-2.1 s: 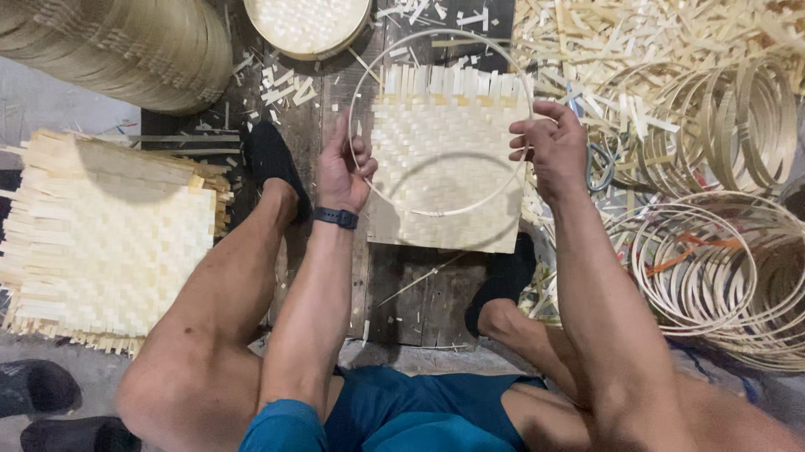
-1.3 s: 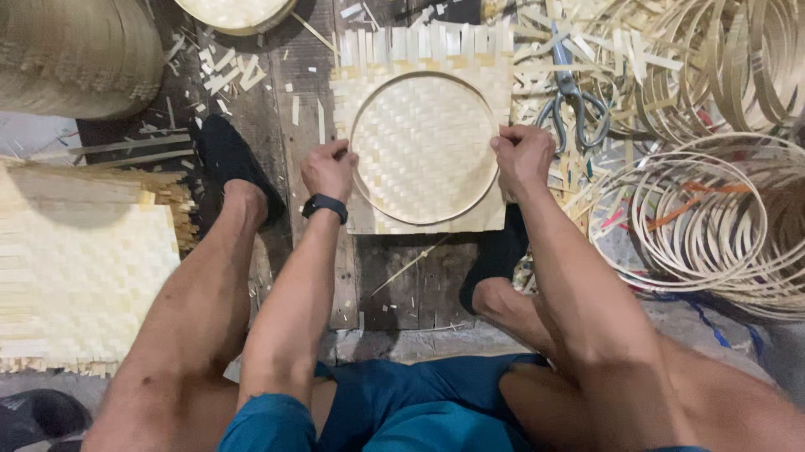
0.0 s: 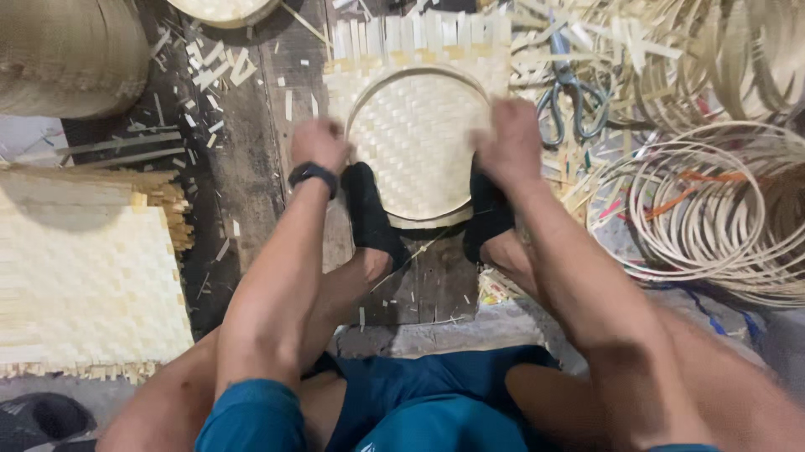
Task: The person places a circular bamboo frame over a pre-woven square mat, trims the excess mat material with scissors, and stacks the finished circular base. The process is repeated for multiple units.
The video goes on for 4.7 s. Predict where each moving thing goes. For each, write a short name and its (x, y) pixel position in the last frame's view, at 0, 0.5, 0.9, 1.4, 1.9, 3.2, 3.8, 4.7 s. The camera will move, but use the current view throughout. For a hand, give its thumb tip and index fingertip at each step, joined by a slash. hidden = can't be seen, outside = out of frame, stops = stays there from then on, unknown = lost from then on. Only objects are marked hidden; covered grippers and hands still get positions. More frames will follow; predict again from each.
thin bamboo hoop: (419, 143) (435, 133) (435, 132) (428, 140) (425, 146) (421, 147) (414, 127) (421, 126)
square woven bamboo mat: (419, 123) (430, 114) (435, 111) (429, 132) (426, 140) (419, 147) (414, 127) (419, 130)
left hand: (345, 146)/(338, 136) (408, 48)/(410, 48) (411, 47)/(413, 52) (419, 56)/(406, 72) (415, 57)/(399, 56) (344, 137)/(351, 161) (327, 139)/(330, 142) (296, 103)/(342, 112)
right hand: (474, 141)/(492, 114) (404, 206)/(392, 162) (412, 146)/(412, 132) (481, 34)/(481, 41) (492, 45)/(479, 49) (340, 121)/(363, 110) (581, 141)/(602, 117) (519, 118)/(508, 119)

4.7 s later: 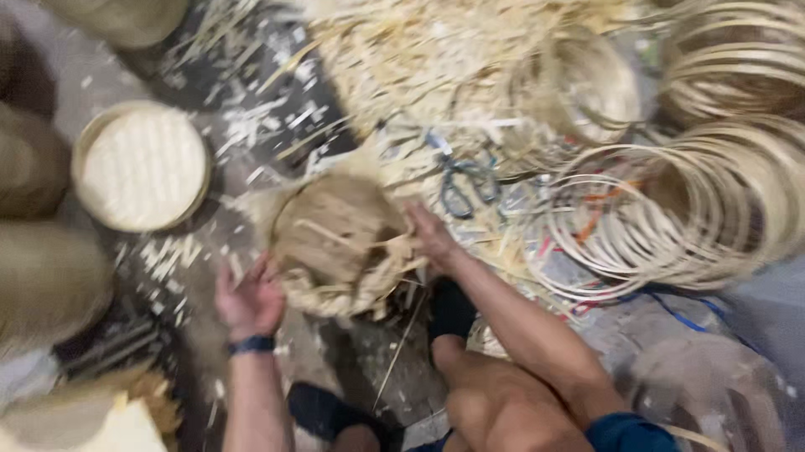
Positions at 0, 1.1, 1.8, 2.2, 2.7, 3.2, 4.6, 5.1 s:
thin bamboo hoop: (340, 241) (353, 252) (346, 248) (342, 255) (329, 271) (334, 263) stops
square woven bamboo mat: (340, 245) (353, 254) (350, 251) (345, 252) (331, 278) (335, 268) (343, 274) (336, 269)
round wooden mold with block handle: (335, 229) (349, 242) (348, 245) (344, 249) (334, 268) (338, 259) (349, 266) (343, 267)
large metal scissors: (454, 169) (454, 169) (457, 195) (446, 223) (368, 242) (431, 253) (377, 214) (393, 218)
left hand: (223, 267)/(267, 257) (309, 260)/(286, 255) (385, 274)/(323, 224) (378, 271)/(315, 232) (331, 299)/(331, 250) (365, 281)/(313, 240) (349, 301)/(343, 245) (368, 289)/(306, 250)
right hand: (417, 208)/(415, 205) (345, 291)/(336, 238) (457, 216)/(460, 221) (445, 240)/(455, 215) (364, 254)/(385, 254) (432, 261)/(443, 240) (396, 215)/(412, 205) (410, 228)/(427, 203)

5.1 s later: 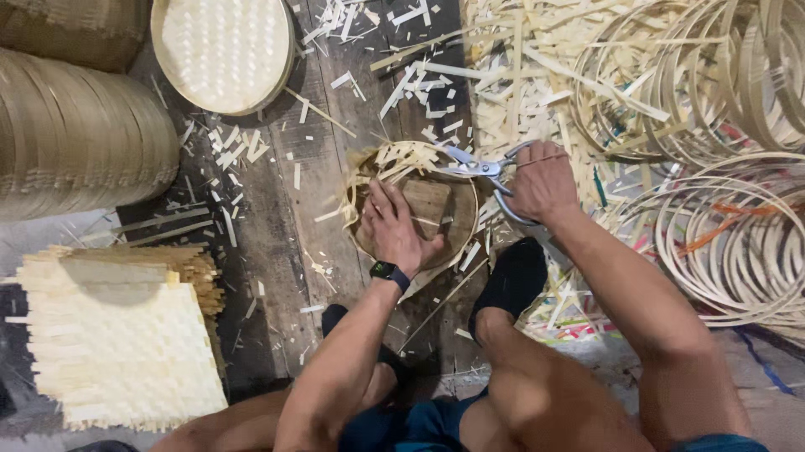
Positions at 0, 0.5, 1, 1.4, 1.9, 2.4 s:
left hand: (440, 241)/(388, 183) (434, 251)/(399, 187) (419, 262)/(413, 190) (431, 214)/(365, 178) (446, 243)/(386, 182) (438, 259)/(407, 176)

